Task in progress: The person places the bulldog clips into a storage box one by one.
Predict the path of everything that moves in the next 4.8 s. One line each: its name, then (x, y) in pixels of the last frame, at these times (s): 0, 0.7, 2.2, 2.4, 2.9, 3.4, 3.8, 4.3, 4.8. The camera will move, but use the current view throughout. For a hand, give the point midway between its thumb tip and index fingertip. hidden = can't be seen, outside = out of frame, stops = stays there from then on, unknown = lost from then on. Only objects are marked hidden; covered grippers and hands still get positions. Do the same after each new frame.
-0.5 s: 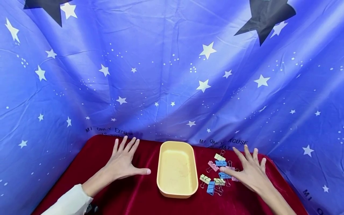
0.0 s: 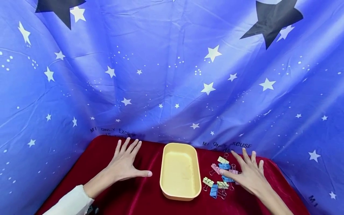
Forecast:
left hand: (150, 158) (156, 164) (169, 193) stops
right hand: (233, 160) (229, 160) (240, 166) (241, 168) (244, 174) (247, 178) (248, 180) (249, 180) (251, 181)

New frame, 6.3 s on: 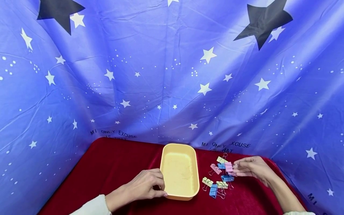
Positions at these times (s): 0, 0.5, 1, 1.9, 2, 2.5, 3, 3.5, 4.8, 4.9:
pink bulldog clip: (229, 167) (222, 164) (211, 160) (194, 159) (193, 160) (188, 160) (186, 169) (183, 171) stops
right hand: (240, 165) (234, 163) (223, 159) (206, 157) (204, 157) (199, 158) (198, 159) (203, 159) (225, 164) (226, 164)

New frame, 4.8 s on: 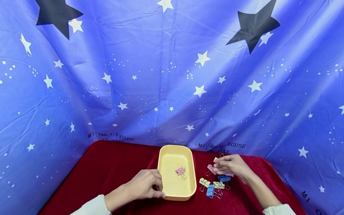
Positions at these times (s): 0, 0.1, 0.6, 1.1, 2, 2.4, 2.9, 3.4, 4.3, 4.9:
pink bulldog clip: (230, 175) (230, 175) (230, 175) (230, 175) (230, 175) (229, 175) (231, 178) (233, 179) (234, 167) (217, 163)
right hand: (221, 164) (222, 164) (230, 163) (236, 162) (233, 164) (234, 169) (240, 176) (243, 180) (246, 167) (229, 164)

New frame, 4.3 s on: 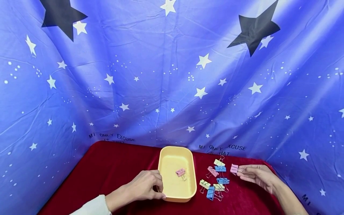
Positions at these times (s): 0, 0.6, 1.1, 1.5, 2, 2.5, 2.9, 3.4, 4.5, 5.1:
pink bulldog clip: (234, 169) (218, 164) (204, 164) (193, 163) (187, 169) (179, 191) stops
right hand: (247, 169) (229, 165) (214, 163) (203, 162) (197, 163) (197, 164) (201, 165) (208, 168) (230, 178) (236, 182)

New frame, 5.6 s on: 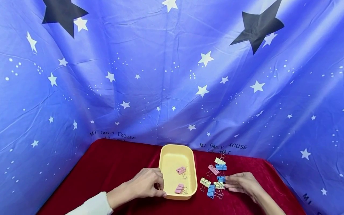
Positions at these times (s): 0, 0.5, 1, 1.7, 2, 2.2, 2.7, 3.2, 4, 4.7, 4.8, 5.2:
blue bulldog clip: (221, 179) (221, 179) (225, 179) (228, 171) (228, 167) (226, 164) (217, 162) (204, 162) (186, 164) (175, 178) stops
right hand: (231, 179) (230, 178) (235, 179) (239, 172) (239, 168) (238, 166) (228, 162) (215, 161) (197, 164) (194, 163) (194, 163) (198, 164)

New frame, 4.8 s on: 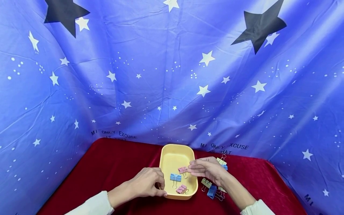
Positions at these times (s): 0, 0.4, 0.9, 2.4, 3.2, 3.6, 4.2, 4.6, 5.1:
blue bulldog clip: (225, 168) (225, 168) (225, 168) (225, 168) (225, 168) (219, 168) (218, 166) (220, 164) (221, 161)
right hand: (195, 163) (199, 164) (206, 163) (235, 165) (230, 167) (228, 165) (226, 165) (228, 168) (230, 165)

